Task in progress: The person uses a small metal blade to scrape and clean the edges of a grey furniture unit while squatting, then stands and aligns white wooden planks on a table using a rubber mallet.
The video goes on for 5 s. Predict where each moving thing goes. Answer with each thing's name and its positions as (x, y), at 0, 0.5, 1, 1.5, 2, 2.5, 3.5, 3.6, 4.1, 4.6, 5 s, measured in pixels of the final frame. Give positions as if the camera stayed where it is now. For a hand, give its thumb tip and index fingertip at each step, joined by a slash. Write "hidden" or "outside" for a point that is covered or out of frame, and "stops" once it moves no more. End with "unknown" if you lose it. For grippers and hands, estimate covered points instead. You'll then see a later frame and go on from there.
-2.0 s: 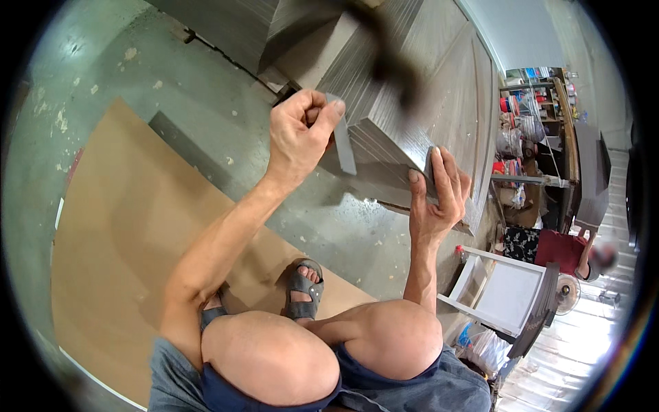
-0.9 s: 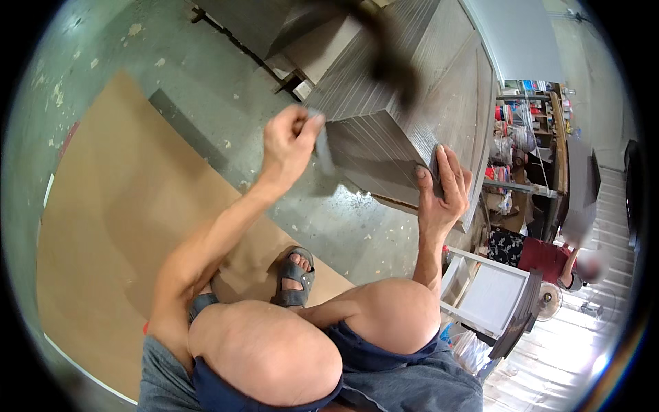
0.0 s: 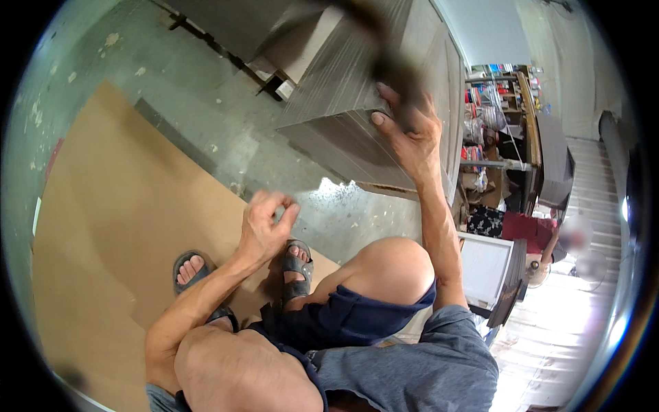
small metal blade: (287, 208) hidden hidden hidden (310, 245) (326, 208) (367, 110) (360, 113) (357, 115) (334, 122) (311, 126)
small dark sanding pad: (404, 116) (441, 207) (434, 209) (433, 207) hidden hidden (374, 154) (367, 155) (365, 159) (341, 167) (329, 176)
left hand: (294, 207)/(286, 208) (363, 128)/(355, 124) (369, 125)/(360, 120) (359, 122)/(353, 118) (313, 225)/(313, 224) (293, 227)/(294, 227) (368, 89)/(362, 100) (362, 90)/(356, 103) (353, 90)/(347, 107) (335, 99)/(327, 112) (311, 109)/(307, 117)
right hand: (379, 121)/(386, 90) (450, 196)/(443, 189) (446, 204)/(439, 195) (438, 204)/(436, 199) (371, 132)/(370, 97) (358, 103)/(361, 95) (382, 125)/(366, 142) (374, 126)/(360, 143) (373, 129)/(358, 146) (347, 131)/(330, 145) (324, 138)/(310, 152)

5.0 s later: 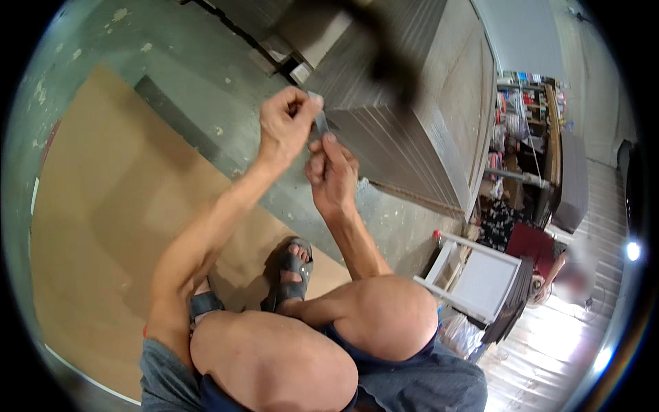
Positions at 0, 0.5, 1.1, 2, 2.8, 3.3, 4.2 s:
small metal blade: (320, 119) (297, 127) (254, 145) (189, 199) (196, 184) (360, 116) (339, 90)
small dark sanding pad: (335, 180) (318, 189) (300, 199) hidden hidden hidden hidden
left hand: (322, 100)/(317, 109) (299, 102)/(294, 111) (250, 120)/(246, 132) (175, 176)/(180, 183) (181, 155)/(184, 170) (375, 74)/(360, 86) (238, 169)/(224, 148)
right hand: (335, 135)/(317, 150) (307, 138)/(292, 151) (290, 205)/(288, 192) (298, 129)/(298, 119) (376, 84)/(375, 86) (445, 65)/(415, 63) (339, 134)/(328, 144)

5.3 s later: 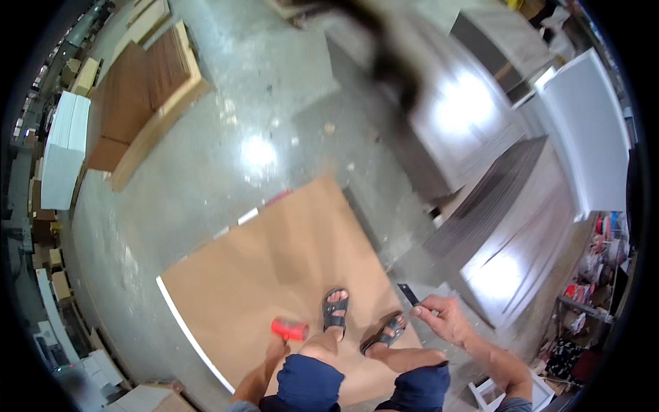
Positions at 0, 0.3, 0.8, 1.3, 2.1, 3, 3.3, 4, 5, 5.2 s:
small metal blade: (410, 296) (496, 307) hidden hidden outside outside outside outside outside outside
red rubber mallet: (288, 332) hidden hidden hidden (163, 94) (154, 37) (153, 27) hidden outside outside
left hand: (286, 343)/(285, 339) (278, 336)/(279, 330) (193, 253)/(195, 245) (227, 94)/(230, 89) (168, 97)/(168, 94) (165, 23)/(167, 23) (156, 26)/(157, 26) outside outside outside
right hand: (416, 312)/(415, 313) (492, 320)/(485, 329) (458, 335)/(454, 343) (451, 165)/(454, 169) outside outside outside outside outside outside

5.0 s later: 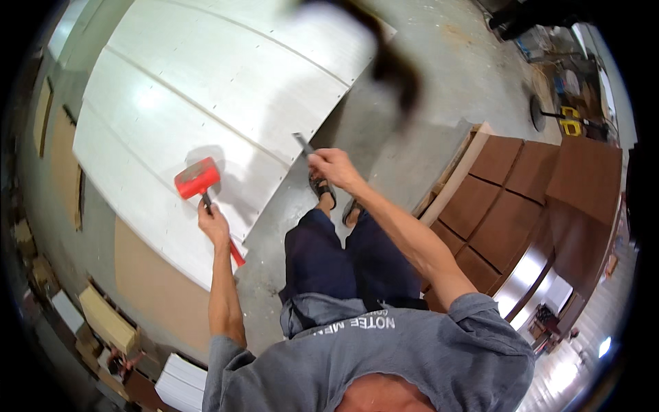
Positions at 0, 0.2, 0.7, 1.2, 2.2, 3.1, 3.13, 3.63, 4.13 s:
small metal blade: (305, 145) (290, 129) (281, 136) stops
left hand: (212, 206)/(204, 199) (216, 195)/(206, 187) (264, 97)/(248, 80) (337, 29)/(323, 13) (335, 31)/(325, 13) (335, 44)/(319, 26) (336, 43)/(320, 25) (340, 39)/(324, 23) (342, 34)/(326, 20)
right hand: (312, 158)/(311, 166) (292, 141)/(297, 145) (357, 94)/(365, 102) (345, 73)/(360, 83) (392, 53)/(380, 58) (380, 62)/(371, 65) (381, 61)/(372, 64) (383, 62)/(374, 64) (357, 35)/(366, 28)

